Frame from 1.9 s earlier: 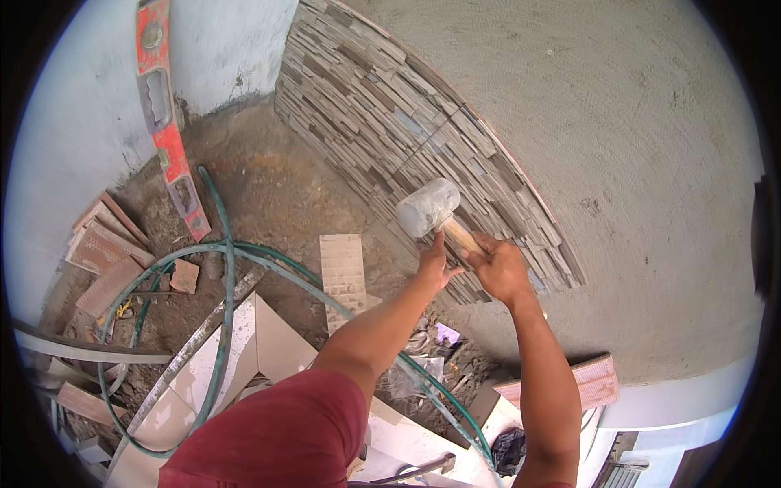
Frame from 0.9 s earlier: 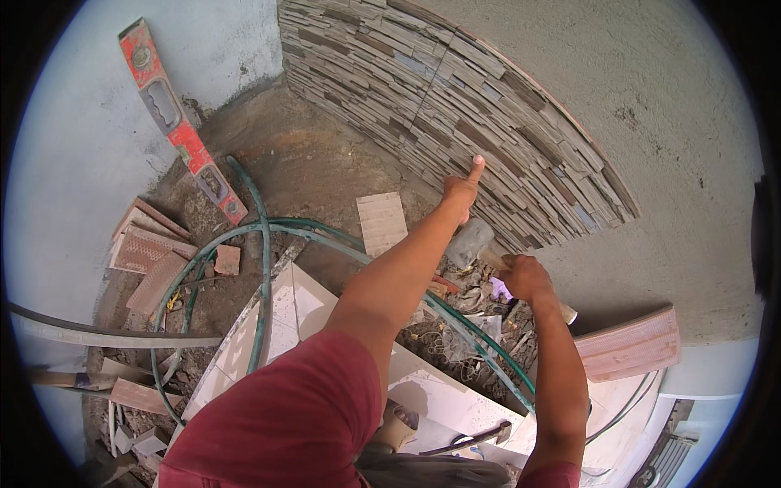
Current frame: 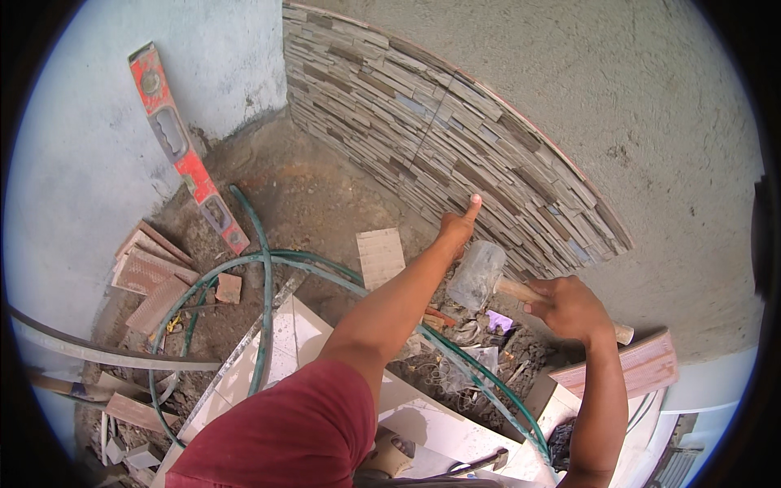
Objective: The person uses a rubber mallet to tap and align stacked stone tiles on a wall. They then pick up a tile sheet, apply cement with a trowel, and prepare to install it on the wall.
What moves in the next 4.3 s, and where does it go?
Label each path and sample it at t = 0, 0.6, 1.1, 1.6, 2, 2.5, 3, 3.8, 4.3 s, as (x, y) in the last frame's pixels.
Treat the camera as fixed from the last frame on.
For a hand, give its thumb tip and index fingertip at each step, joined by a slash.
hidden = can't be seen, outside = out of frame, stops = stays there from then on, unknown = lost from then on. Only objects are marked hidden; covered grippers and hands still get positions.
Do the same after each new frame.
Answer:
rubber mallet with wooden handle: (503, 285) (498, 222) (508, 206) (523, 205) (506, 306) (484, 294) (449, 325) (431, 373) (395, 406)
left hand: (479, 193)/(457, 221) (479, 202)/(477, 206) (491, 202)/(475, 194) (478, 202)/(472, 208) (484, 197)/(448, 220) (478, 191)/(454, 218) (472, 188)/(449, 216) (459, 175)/(447, 201) (456, 170)/(445, 193)
right hand: (530, 308)/(536, 285) (528, 255)/(531, 246) (541, 237)/(544, 227) (553, 240)/(554, 229) (527, 336)/(533, 315) (497, 313)/(502, 297) (465, 350)/(469, 338) (442, 399)/(448, 389) (415, 424)/(419, 409)

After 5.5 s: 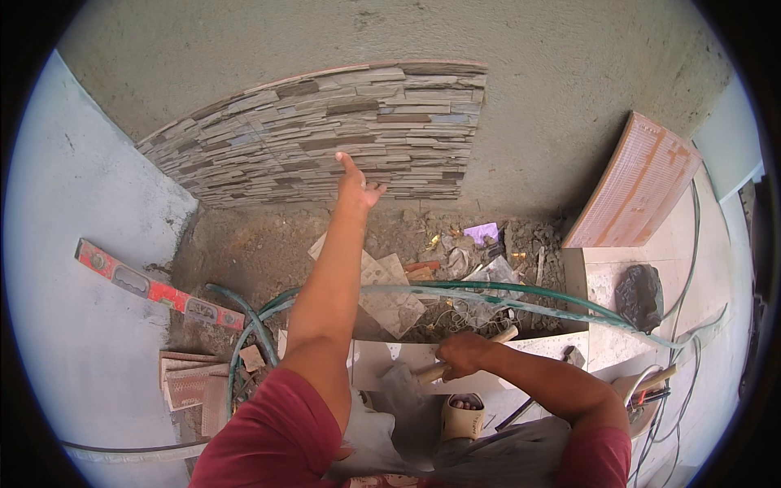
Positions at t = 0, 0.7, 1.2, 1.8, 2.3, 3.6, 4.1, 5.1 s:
small metal nail: hidden hidden hidden hidden hidden hidden (501, 279) (426, 211)
left hand: (333, 151)/(352, 174) (321, 153)/(339, 170) (320, 147)/(333, 170) (304, 151)/(313, 175) (305, 150)/(316, 174) (315, 152)/(328, 175) (333, 152)/(349, 175) (328, 154)/(344, 182)
right hand: (448, 380)/(451, 362) (445, 344)/(456, 331) (636, 339)/(632, 343) (650, 293)/(660, 276) (635, 283)/(639, 288) (599, 373)/(593, 385) (509, 273)/(504, 268) (423, 214)/(423, 217)

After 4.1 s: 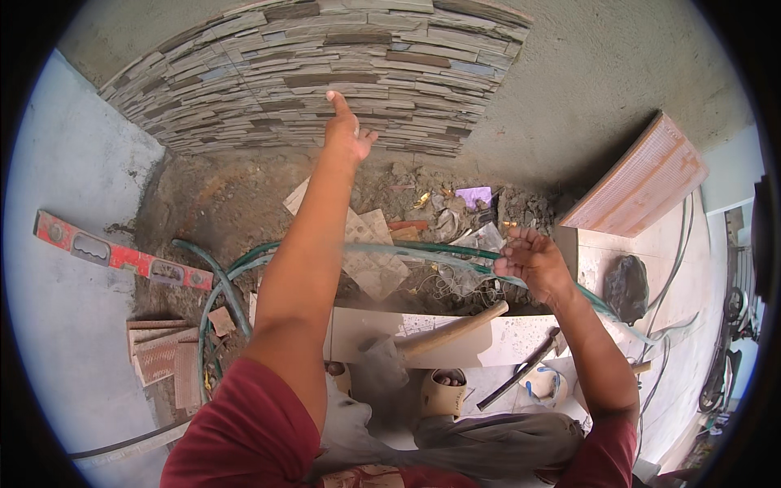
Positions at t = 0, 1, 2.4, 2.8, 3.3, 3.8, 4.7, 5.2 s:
small metal hammer with dark handle: (525, 366) (525, 366) (525, 366) (525, 366) (528, 372) (568, 327) (453, 193) (446, 187)
small metal nail: (502, 253) (420, 166) (421, 165) (421, 167) (417, 163) hidden hidden hidden
left hand: (326, 91)/(340, 119) (321, 92)/(334, 125) (421, 159)/(420, 161) stops
right hand: (511, 247)/(506, 241) (416, 169)/(416, 172) (417, 166)/(415, 167) (492, 224)/(493, 229) (532, 360)/(536, 379) (561, 318)/(568, 304) (455, 202)/(454, 188) (451, 195)/(450, 184)

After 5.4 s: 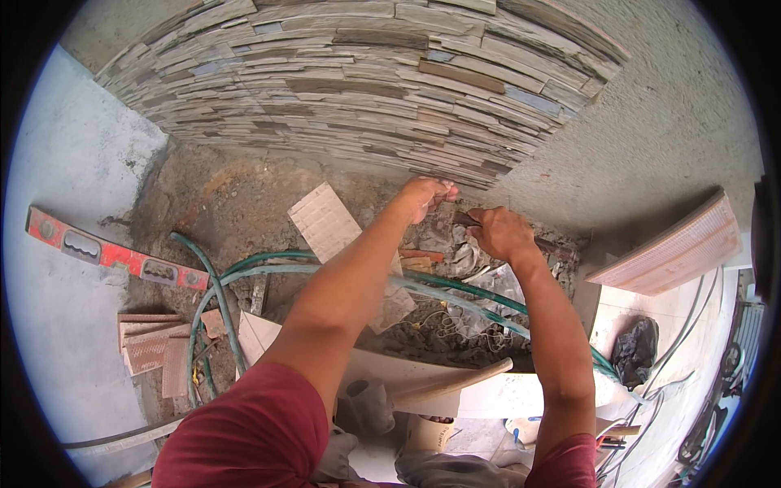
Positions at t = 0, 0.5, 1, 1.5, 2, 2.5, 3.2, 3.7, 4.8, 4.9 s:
small metal hammer with dark handle: (470, 220) (461, 235) (466, 215) (462, 254) (465, 237) (470, 220) (480, 308) (462, 406) (477, 393) (474, 391)
left hand: (451, 188)/(451, 188) (450, 185)/(450, 188) (448, 179)/(449, 183) (449, 183)/(452, 185) (449, 185)/(450, 189) (449, 184)/(451, 185) (429, 174)/(429, 179) (344, 161)/(349, 162) (340, 156)/(346, 161) (320, 162)/(327, 168)
right hand: (473, 233)/(473, 218) (467, 247)/(466, 232) (470, 228)/(476, 219) (471, 265)/(475, 251) (472, 248)/(480, 234) (476, 237)/(484, 221) (488, 318)/(498, 306) (480, 416)/(494, 396) (484, 407)/(498, 391) (485, 404)/(499, 386)

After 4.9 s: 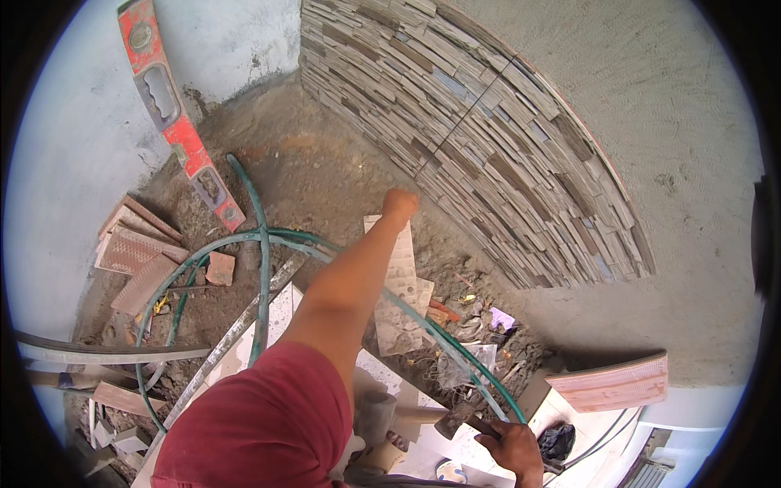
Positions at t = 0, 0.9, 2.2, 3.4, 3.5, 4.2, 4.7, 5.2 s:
rubber mallet with wooden handle: (399, 416) (399, 416) (399, 416) (402, 413) (398, 412) (417, 401) (545, 326) (556, 304)
small metal hammer with dark handle: (480, 426) (493, 440) (479, 454) outside stops
left hand: (413, 195)/(413, 203) (483, 180)/(448, 160) (442, 205)/(430, 213) (528, 177)/(474, 120) (530, 179)/(477, 121) (538, 175)/(477, 104) (546, 201)/(495, 119) (544, 201)/(500, 120)
right hand: (475, 440)/(485, 430) (480, 451)/(491, 438) (463, 457)/(465, 457) (450, 420)/(460, 410) (429, 419)/(440, 406) (430, 418)/(438, 407) (540, 343)/(554, 344) (557, 316)/(573, 318)

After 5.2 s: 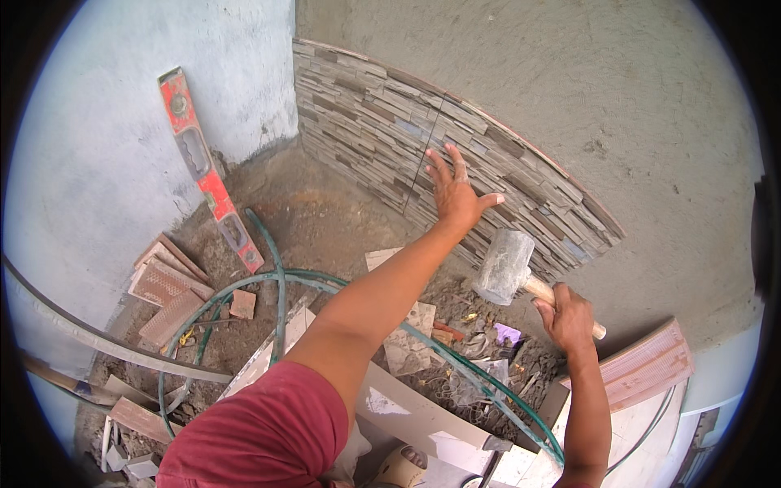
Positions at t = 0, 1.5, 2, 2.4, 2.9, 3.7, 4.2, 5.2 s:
rubber mallet with wooden handle: (527, 282) (408, 423) (420, 429) (423, 434) stops
left hand: (502, 201)/(446, 143) (441, 148)/(422, 134) (410, 219)/(401, 222) (413, 235)/(412, 238) (414, 233)/(414, 241) (404, 233)/(403, 236) (410, 228)/(411, 230) (411, 235)/(412, 238)
right hand: (538, 298)/(558, 297) (424, 441)/(439, 428) (427, 442)/(445, 431) (427, 447)/(442, 428) (427, 447)/(441, 428) (458, 441)/(473, 427) (509, 459)/(513, 467) (491, 471)/(496, 475)

